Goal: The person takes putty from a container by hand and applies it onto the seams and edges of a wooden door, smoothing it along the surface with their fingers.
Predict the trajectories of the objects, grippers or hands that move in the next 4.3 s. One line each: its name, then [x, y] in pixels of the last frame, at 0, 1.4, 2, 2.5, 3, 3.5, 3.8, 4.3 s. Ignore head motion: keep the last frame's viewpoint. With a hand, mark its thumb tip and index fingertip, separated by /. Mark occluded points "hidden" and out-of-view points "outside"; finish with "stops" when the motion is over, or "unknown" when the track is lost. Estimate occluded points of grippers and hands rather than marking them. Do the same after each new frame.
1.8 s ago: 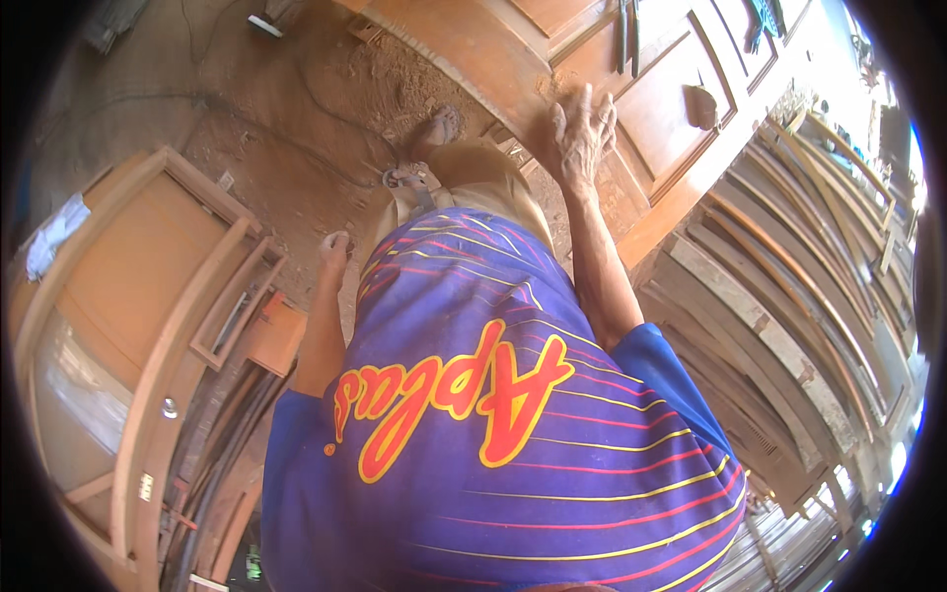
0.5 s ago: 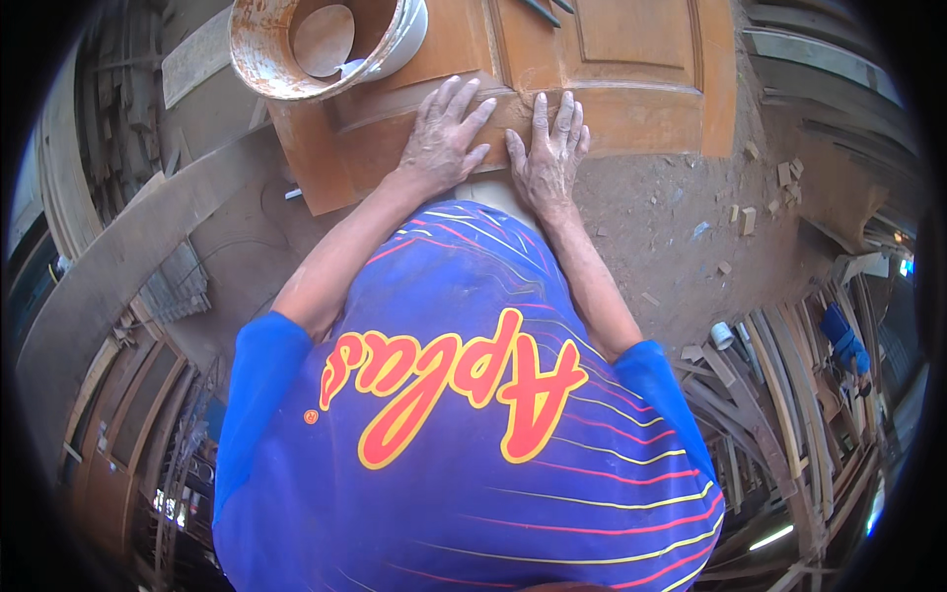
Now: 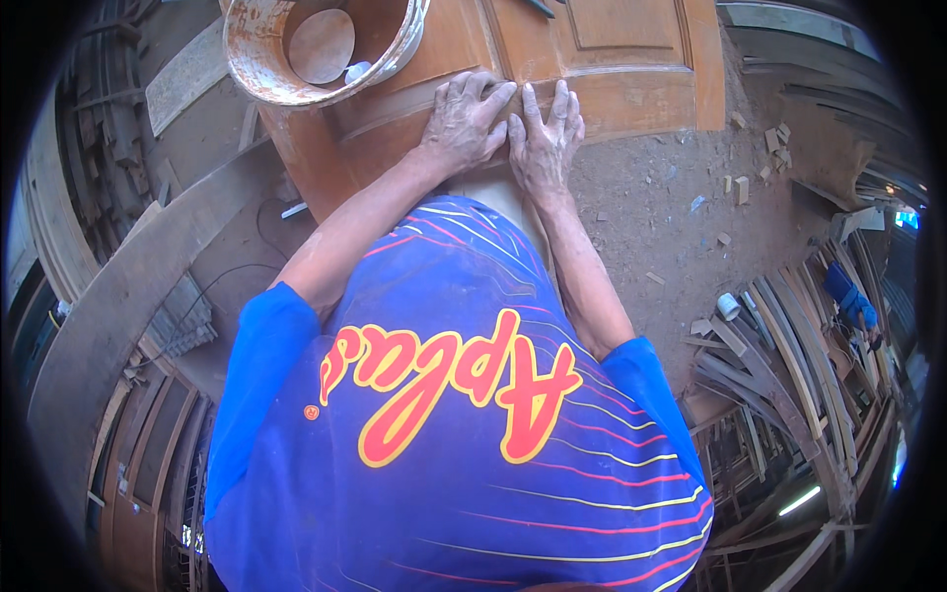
small lump of brown wood putty: [521, 89] [526, 78] [530, 81] [534, 79] [494, 58] hidden hidden hidden
left hand: [505, 127]/[515, 85] [507, 115]/[516, 76] [512, 115]/[523, 82] [513, 115]/[522, 82] [485, 95]/[492, 62] [445, 79]/[454, 15] [440, 72]/[446, 8] [452, 51]/outside
right hand: [514, 120]/[527, 86] [523, 110]/[532, 76] [531, 116]/[533, 83] [529, 114]/[542, 83] [507, 84]/[512, 53] [465, 27]/[456, 13] [461, 30]/[448, 12] [467, 17]/outside

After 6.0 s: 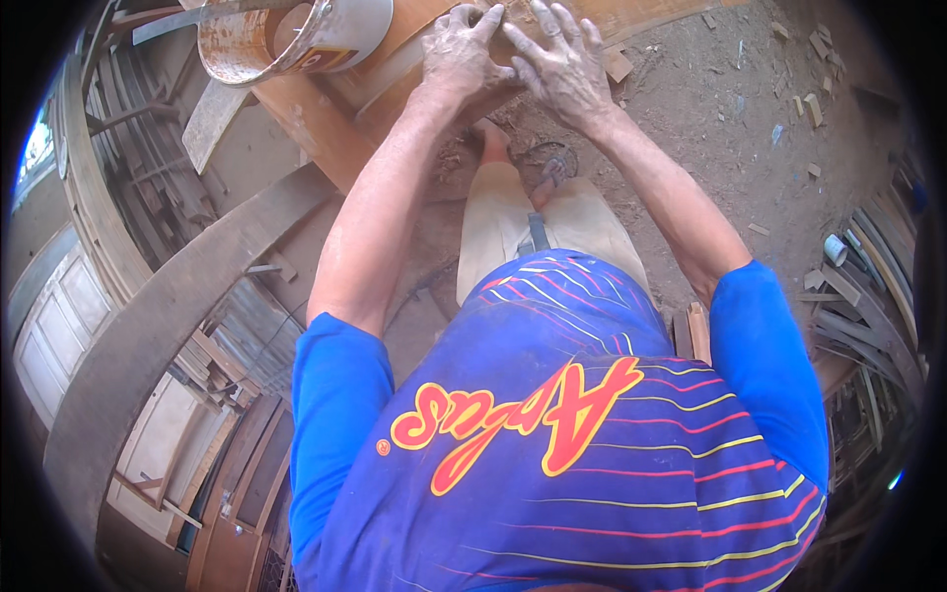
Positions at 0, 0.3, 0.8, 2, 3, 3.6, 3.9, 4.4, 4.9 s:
small lump of brown wood putty: [503, 18] [507, 10] [524, 10] hidden [523, 13] [532, 12] [536, 12] [543, 13] [552, 10]
right hand: [522, 58]/[513, 23] [518, 43]/[518, 2] [532, 37]/outside [526, 11]/outside [538, 56]/[533, 13] [535, 38]/outside [537, 40]/outside [548, 43]/outside [547, 71]/[549, 27]

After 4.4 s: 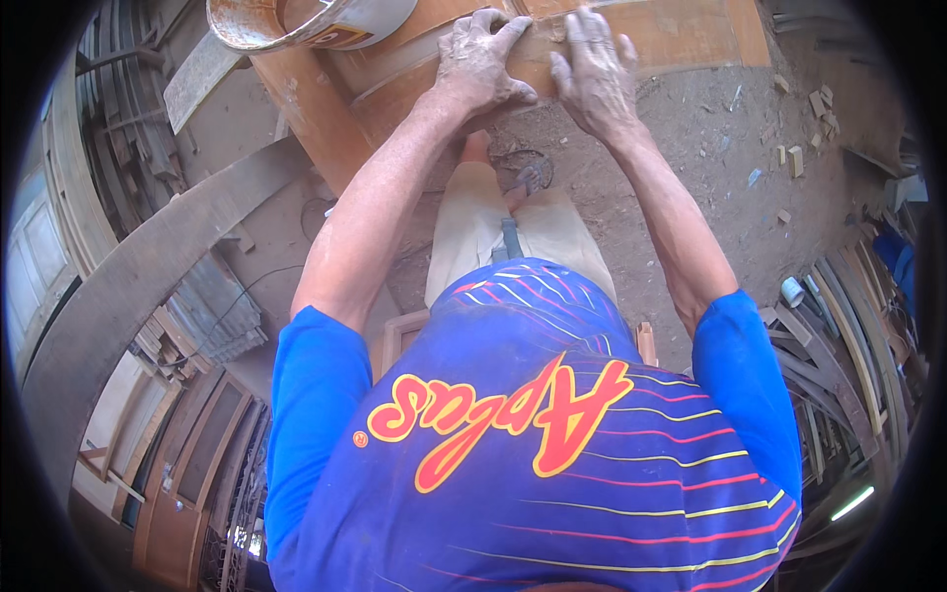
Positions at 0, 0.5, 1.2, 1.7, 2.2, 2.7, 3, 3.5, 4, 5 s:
small lump of brown wood putty: [558, 28] [567, 28] [567, 5] [566, 0] [558, 16] [548, 5] [557, 4] [545, 15] [584, 14] hidden
right hand: [556, 58]/[573, 16] [548, 85]/[560, 44] [546, 44]/[569, 3] [547, 37]/outside [537, 64]/[559, 20] [536, 48]/[545, 3] [548, 39]/outside [542, 62]/[543, 20] [562, 70]/[571, 23] [589, 71]/[611, 29]

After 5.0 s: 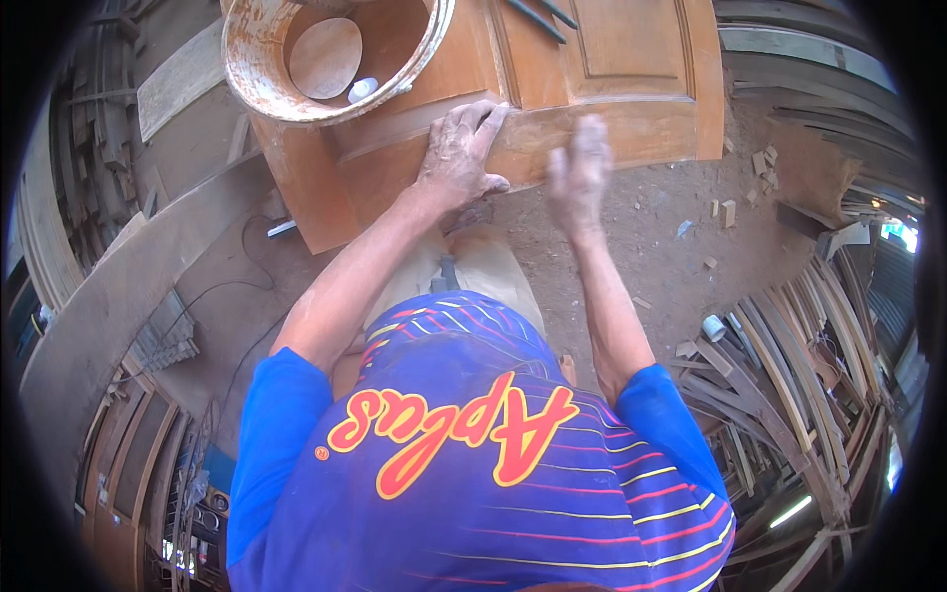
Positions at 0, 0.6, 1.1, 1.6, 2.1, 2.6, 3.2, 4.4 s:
small lump of brown wood putty: hidden [580, 130] [577, 137] [589, 128] [584, 127] [584, 127] [583, 127] [542, 207]
left hand: [502, 180]/[508, 106] [509, 189]/[518, 118] [513, 193]/[521, 121] [513, 196]/[523, 124] unknown
right hand: [554, 154]/[583, 119] [541, 165]/[580, 132] [545, 180]/[574, 144] [556, 156]/[587, 127] [554, 160]/[579, 127] [557, 156]/[578, 124] [555, 160]/[573, 128] [542, 219]/[548, 201]

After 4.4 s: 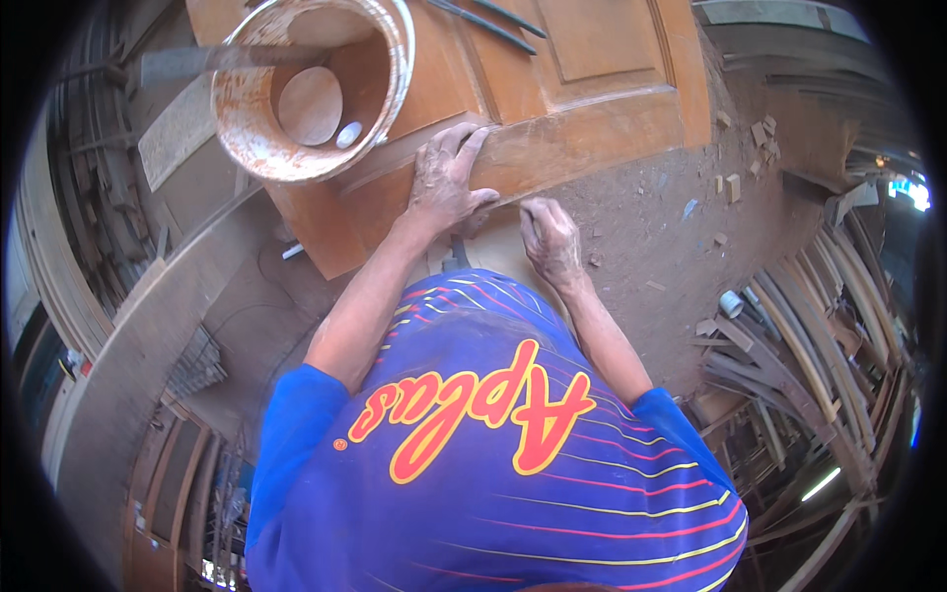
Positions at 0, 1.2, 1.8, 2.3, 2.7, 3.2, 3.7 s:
left hand: [489, 197]/[487, 131] [437, 179]/[411, 158] [431, 185]/[396, 184] [666, 141]/[662, 148] [660, 51]/[641, 60] outside unknown
right hand: [527, 216]/[530, 198] [629, 269]/[625, 270] [726, 173]/[720, 175] [742, 90]/[740, 92] outside outside unknown

